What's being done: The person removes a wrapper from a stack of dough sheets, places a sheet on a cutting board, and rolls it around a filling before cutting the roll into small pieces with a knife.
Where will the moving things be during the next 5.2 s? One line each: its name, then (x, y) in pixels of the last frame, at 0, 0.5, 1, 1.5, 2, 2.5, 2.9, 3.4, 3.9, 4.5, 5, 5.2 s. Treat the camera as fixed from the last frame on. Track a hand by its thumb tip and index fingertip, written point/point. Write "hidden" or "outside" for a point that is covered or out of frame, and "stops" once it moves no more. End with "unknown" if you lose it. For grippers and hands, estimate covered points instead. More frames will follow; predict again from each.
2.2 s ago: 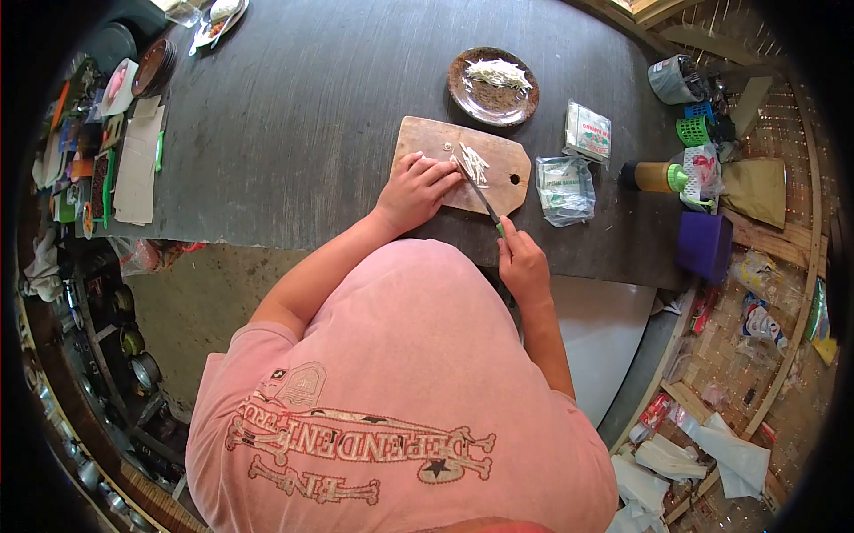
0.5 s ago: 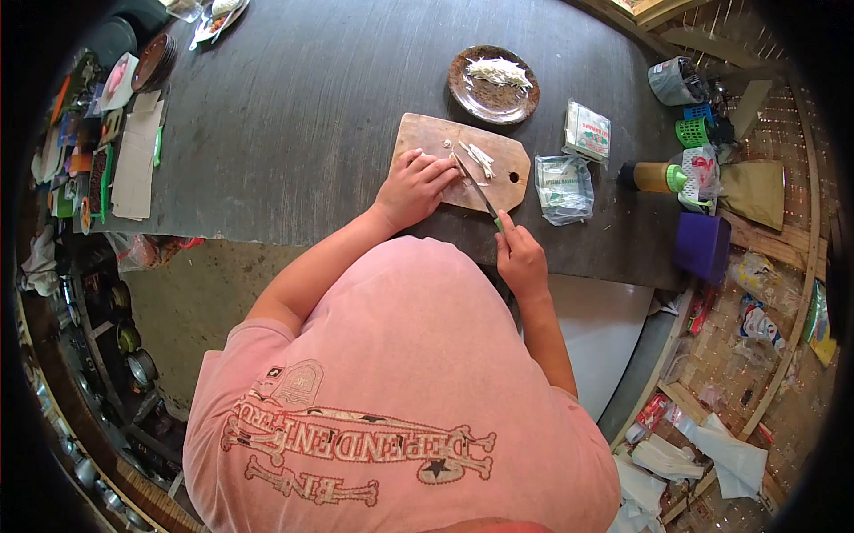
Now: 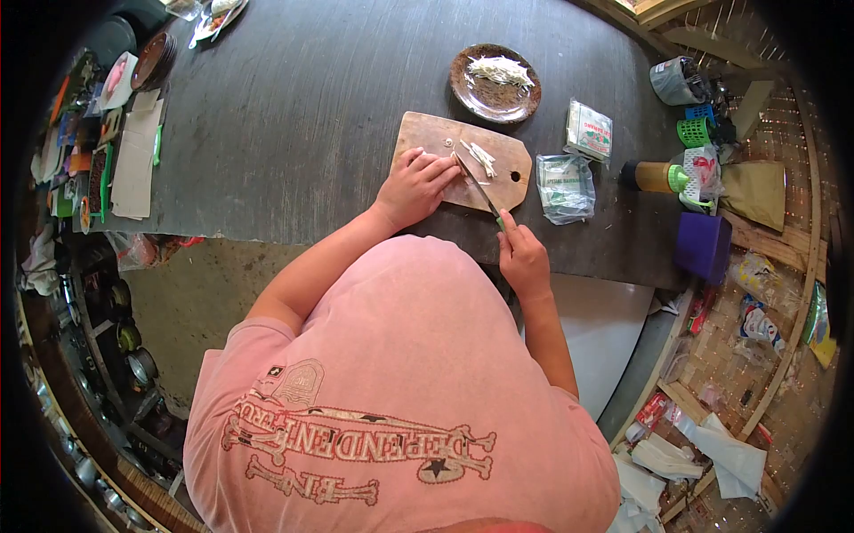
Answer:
green-handled knife: (484, 196) (483, 196) (483, 194) (483, 191) (484, 189) (482, 189) (472, 179) (496, 195) (482, 195) stops
right hand: (500, 233)/(501, 206) (500, 233)/(501, 206) (500, 233)/(500, 207) (503, 230)/(503, 206) (504, 230)/(504, 204) (498, 229)/(500, 204) (486, 218)/(489, 191) (502, 229)/(508, 203) (496, 234)/(499, 207) stops

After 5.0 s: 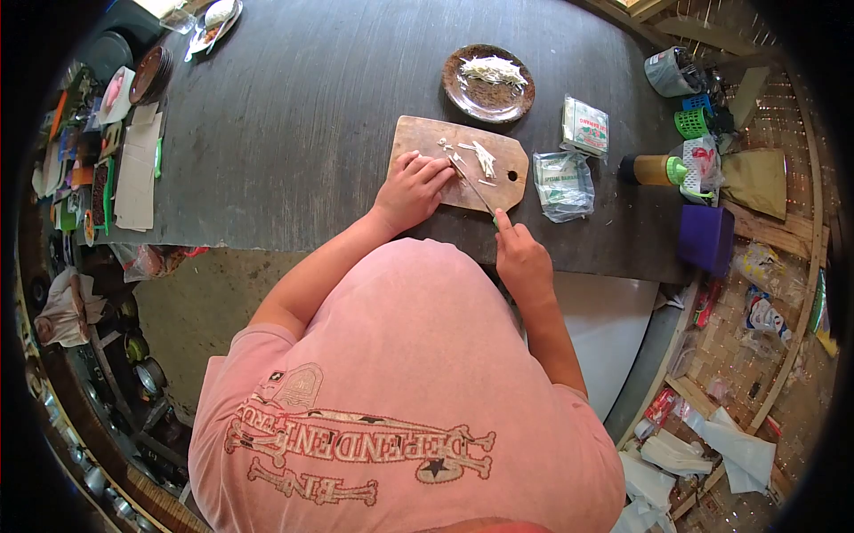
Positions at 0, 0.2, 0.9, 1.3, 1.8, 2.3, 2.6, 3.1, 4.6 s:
green-handled knife: (479, 196) (478, 194) (472, 188) (481, 189) (477, 191) (503, 198) (495, 194) (493, 193) (475, 195)
right hand: (498, 236)/(498, 208) (498, 234)/(498, 209) (489, 227)/(492, 200) (489, 221)/(494, 195) (491, 230)/(495, 204) (511, 226)/(514, 200) (512, 228)/(512, 204) (501, 226)/(504, 207) (487, 233)/(491, 205)

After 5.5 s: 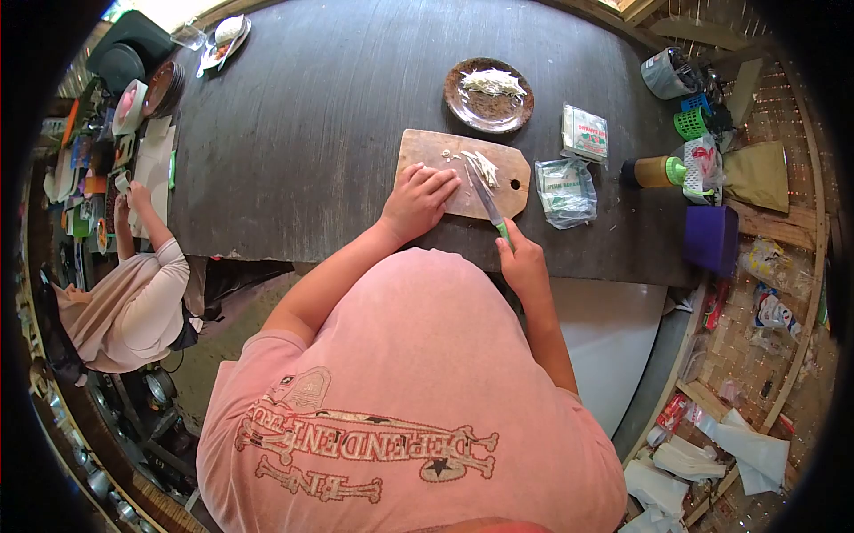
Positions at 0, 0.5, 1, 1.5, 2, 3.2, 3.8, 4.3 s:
rolled dough sheet: hidden (436, 184) (452, 167) (449, 172) (454, 176) (456, 180) (457, 179) (459, 173)
left hand: (441, 197)/(458, 177) (439, 156)/(442, 146) (451, 172)/(451, 166) (446, 178)/(446, 171) (447, 183)/(451, 174) (451, 191)/(455, 179) (451, 191)/(453, 180) (448, 188)/(462, 168)

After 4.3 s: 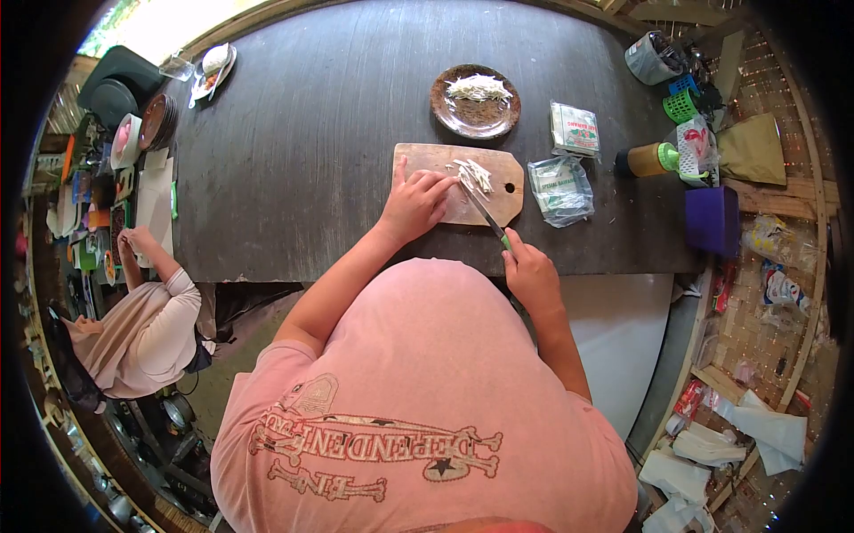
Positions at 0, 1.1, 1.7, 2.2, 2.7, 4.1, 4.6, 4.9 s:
green-handled knife: (488, 219) (483, 212) (491, 212) (481, 213) (496, 216) (511, 213) stops
left hand: (444, 198)/(455, 177) (441, 192)/(441, 181) (446, 195)/(448, 185) (434, 197)/(434, 187) (437, 202)/(439, 190) (452, 193)/(459, 179) (451, 204)/(456, 193) (452, 203)/(457, 193)
right hand: (506, 251)/(508, 228) (497, 238)/(499, 215) (506, 238)/(509, 215) (498, 241)/(498, 221) (509, 246)/(510, 223) (521, 245)/(525, 220) stops

